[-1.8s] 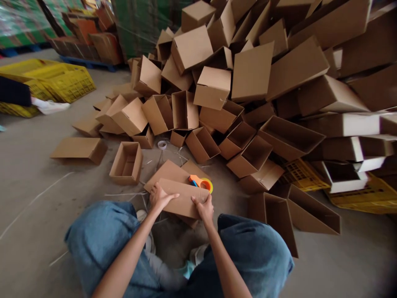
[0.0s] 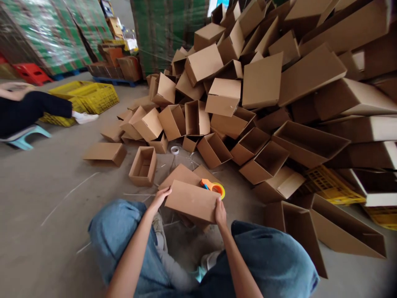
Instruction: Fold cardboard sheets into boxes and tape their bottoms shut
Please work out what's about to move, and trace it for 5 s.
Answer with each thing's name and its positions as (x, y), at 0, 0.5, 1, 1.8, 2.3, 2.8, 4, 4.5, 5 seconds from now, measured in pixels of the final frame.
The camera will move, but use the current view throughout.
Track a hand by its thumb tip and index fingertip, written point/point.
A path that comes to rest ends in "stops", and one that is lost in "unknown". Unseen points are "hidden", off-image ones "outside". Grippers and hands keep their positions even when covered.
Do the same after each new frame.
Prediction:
left hand: (173, 190)/(174, 187) (172, 188)/(173, 186) (171, 186)/(173, 186) (170, 188)/(173, 186) (171, 186)/(173, 185) (173, 178)/(170, 188) (175, 177)/(173, 187) (174, 176)/(176, 182) (174, 176)/(176, 179)

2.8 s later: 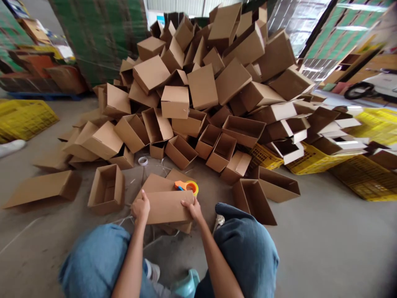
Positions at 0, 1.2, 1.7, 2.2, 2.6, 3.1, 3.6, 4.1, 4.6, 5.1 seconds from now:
left hand: (144, 192)/(144, 204) (145, 191)/(146, 202) (145, 190)/(149, 196) (144, 189)/(148, 192) (141, 190)/(155, 194) (138, 194)/(150, 193) (145, 200)/(143, 193) (145, 199)/(150, 198) (144, 200)/(148, 196) (144, 199)/(151, 199)
right hand: (184, 201)/(189, 195) (176, 192)/(183, 192) (182, 188)/(183, 191) (210, 181)/(202, 180) (189, 190)/(190, 193) (189, 190)/(191, 195) stops

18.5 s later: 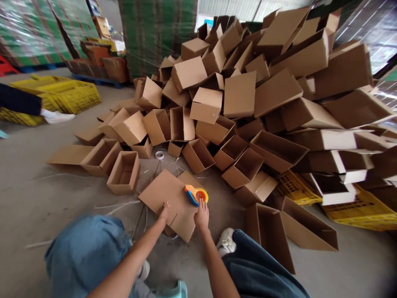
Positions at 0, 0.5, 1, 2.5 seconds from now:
brown cardboard box blank: (172, 203) (171, 205) (169, 215) (144, 212)
orange and blue tape dispenser: (197, 195) (196, 207) (197, 213) hidden
left hand: (170, 213)/(174, 209) (173, 215)/(173, 215) (167, 244)/(171, 239) (150, 190)/(145, 200)
right hand: (199, 216)/(199, 199) (196, 222)/(194, 213) (200, 225)/(197, 218) unknown

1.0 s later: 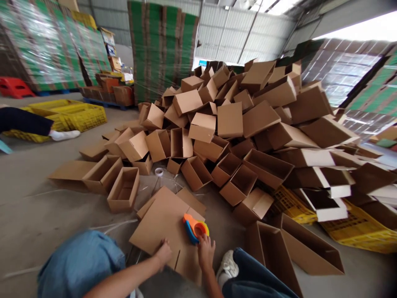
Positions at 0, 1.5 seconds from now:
brown cardboard box blank: (167, 232) (148, 219)
left hand: (165, 266)/(169, 260) (153, 200)/(148, 210)

